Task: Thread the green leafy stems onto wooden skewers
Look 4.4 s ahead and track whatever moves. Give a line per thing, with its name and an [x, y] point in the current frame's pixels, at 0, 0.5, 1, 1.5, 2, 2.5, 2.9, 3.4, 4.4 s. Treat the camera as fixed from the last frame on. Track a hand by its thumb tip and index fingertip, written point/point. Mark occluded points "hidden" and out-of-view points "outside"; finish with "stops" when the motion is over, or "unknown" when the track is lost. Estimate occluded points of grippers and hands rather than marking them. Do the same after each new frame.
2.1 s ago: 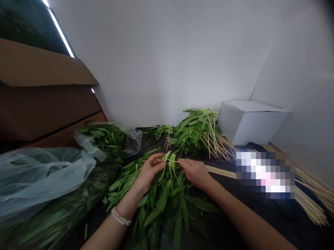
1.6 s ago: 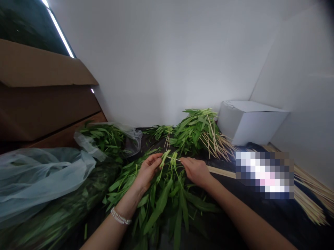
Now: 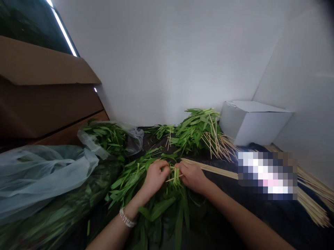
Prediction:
wooden skewer with leafy stems: [176, 177] [178, 177] [181, 167] [174, 161] [174, 160] [174, 160] [174, 161] [173, 161] [175, 158]
green leafy stems: [163, 187] [159, 180] [159, 173] [163, 170] [164, 170] [163, 170] [164, 169] stops
left hand: [163, 165]/[164, 171] [172, 165]/[171, 162] [165, 158]/[167, 159] [163, 157]/[165, 156] [164, 157]/[167, 156] [164, 158]/[164, 157] [165, 159]/[165, 158] [166, 160]/[165, 159] [163, 157]/[165, 157]
right hand: [180, 169]/[176, 169] [179, 169]/[175, 165] [187, 168]/[181, 159] [182, 164]/[177, 162] [183, 163]/[177, 160] [183, 164]/[177, 160] [183, 165]/[177, 160] [183, 166]/[176, 162] [184, 163]/[179, 159]

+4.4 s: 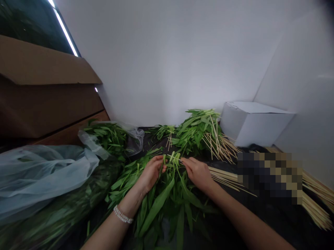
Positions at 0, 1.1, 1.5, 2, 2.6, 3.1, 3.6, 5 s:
wooden skewer with leafy stems: [175, 159] [173, 160] [174, 160] [173, 162] [173, 163] [172, 162] [165, 156] [247, 94]
green leafy stems: [166, 169] [165, 169] [165, 169] [166, 169] [166, 169] [167, 169] [153, 163] hidden
left hand: [164, 158]/[166, 158] [165, 159]/[164, 156] [164, 159]/[163, 156] [165, 160]/[164, 158] [167, 161]/[165, 160] [167, 161]/[166, 160] [163, 157]/[162, 158] [185, 208]/[188, 186]
right hand: [185, 164]/[180, 160] [186, 167]/[177, 160] [186, 167]/[178, 160] [186, 169]/[177, 161] [186, 169]/[177, 162] [185, 169]/[176, 162] [188, 163]/[181, 156] [242, 130]/[238, 132]

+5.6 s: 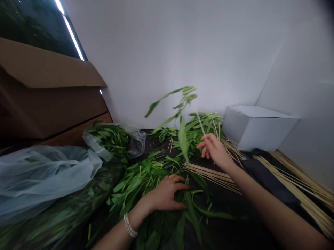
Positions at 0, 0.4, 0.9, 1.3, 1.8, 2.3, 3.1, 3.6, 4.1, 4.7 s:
wooden skewer with leafy stems: [193, 108] [170, 121] [175, 134] stops
wooden skewer: hidden hidden hidden hidden hidden [193, 168] [189, 164] [179, 169] stops
green leafy stem: hidden hidden hidden [186, 192] [182, 185] [172, 178] [173, 178] stops
left hand: [186, 212]/[191, 190] [187, 212]/[191, 190] [187, 210]/[191, 189] [186, 196]/[188, 187] [183, 180]/[184, 176] [173, 168]/[174, 166] [176, 170]/[174, 166] [175, 169]/[175, 165] [175, 170]/[175, 166] [177, 172]/[176, 168]
right hand: [204, 139]/[202, 141] [177, 138]/[174, 136] [193, 162]/[189, 163] [202, 187]/[200, 189] [187, 170]/[183, 168] [197, 166]/[196, 168] [195, 167]/[185, 159] [186, 174]/[179, 166] stops

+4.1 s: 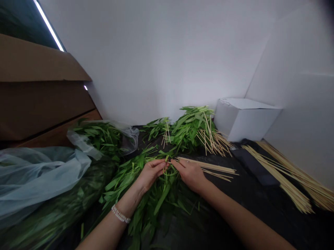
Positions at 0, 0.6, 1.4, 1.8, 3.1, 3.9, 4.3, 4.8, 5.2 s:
wooden skewer: [172, 162] [171, 164] [172, 165] [180, 152] [179, 154] [186, 149] [190, 145] [193, 146] [194, 154]
green leafy stem: [166, 174] [167, 173] [168, 173] [174, 164] [174, 164] [180, 159] [182, 154] stops
left hand: [167, 164]/[168, 160] [169, 166]/[168, 163] [170, 167]/[169, 164] [165, 159]/[165, 162] [157, 158]/[157, 159] [144, 157]/[176, 164] [155, 155]/[168, 155] [167, 169]/[168, 166] [166, 173]/[168, 169]
right hand: [178, 167]/[172, 161] [178, 168]/[171, 162] [177, 169]/[171, 165] [186, 158]/[181, 155] [185, 159]/[182, 157] [191, 155]/[187, 153] [195, 152]/[191, 150] [196, 152]/[192, 149] [195, 158]/[191, 156]

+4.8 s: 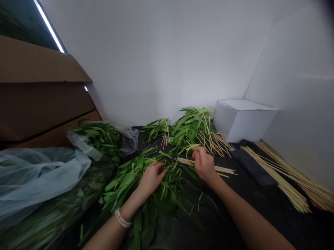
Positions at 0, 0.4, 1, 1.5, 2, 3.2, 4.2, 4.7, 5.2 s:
wooden skewer: [192, 147] [193, 154] [177, 157] [171, 161] stops
green leafy stem: [184, 153] [184, 155] [172, 163] [170, 170] stops
green leafy stem: [165, 175] [163, 173] [161, 167] stops
left hand: [167, 169]/[167, 166] [165, 173]/[167, 170] [165, 166]/[165, 166] [162, 159]/[163, 156] [163, 160]/[165, 157] [165, 162]/[165, 160] [163, 160]/[163, 157] stops
right hand: [196, 153]/[192, 150] [194, 158]/[191, 156] [185, 163]/[180, 160] [181, 166]/[175, 164] stops

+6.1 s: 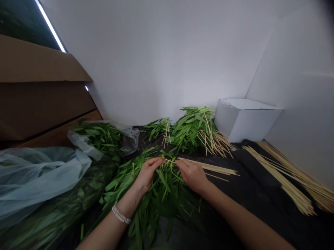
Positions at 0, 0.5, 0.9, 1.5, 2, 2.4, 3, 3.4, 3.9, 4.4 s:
wooden skewer: [171, 161] [171, 161] [171, 162] [171, 165] [176, 159] [184, 149] [185, 150] [173, 160] stops
green leafy stem: [172, 171] [172, 171] [172, 171] [171, 172] [173, 167] [179, 160] [179, 160] [172, 168] stops
green leafy stem: [161, 167] [161, 167] [162, 169] [165, 171] [169, 167] [175, 159] [175, 160] [168, 168] stops
green leafy stem: hidden hidden hidden hidden hidden [168, 179] [160, 158] [160, 162] stops
left hand: [164, 160]/[164, 158] [164, 160]/[164, 159] [165, 161]/[165, 161] [168, 164]/[168, 164] [167, 164]/[169, 157] [176, 182]/[177, 179] [161, 158]/[161, 154] [162, 159]/[162, 156] [163, 159]/[163, 157] [164, 160]/[164, 158]
right hand: [180, 166]/[175, 163] [180, 167]/[175, 163] [180, 167]/[174, 163] [177, 169]/[172, 166] [183, 163]/[178, 162] [190, 156]/[186, 153] [191, 157]/[187, 154] [181, 164]/[176, 162] stops

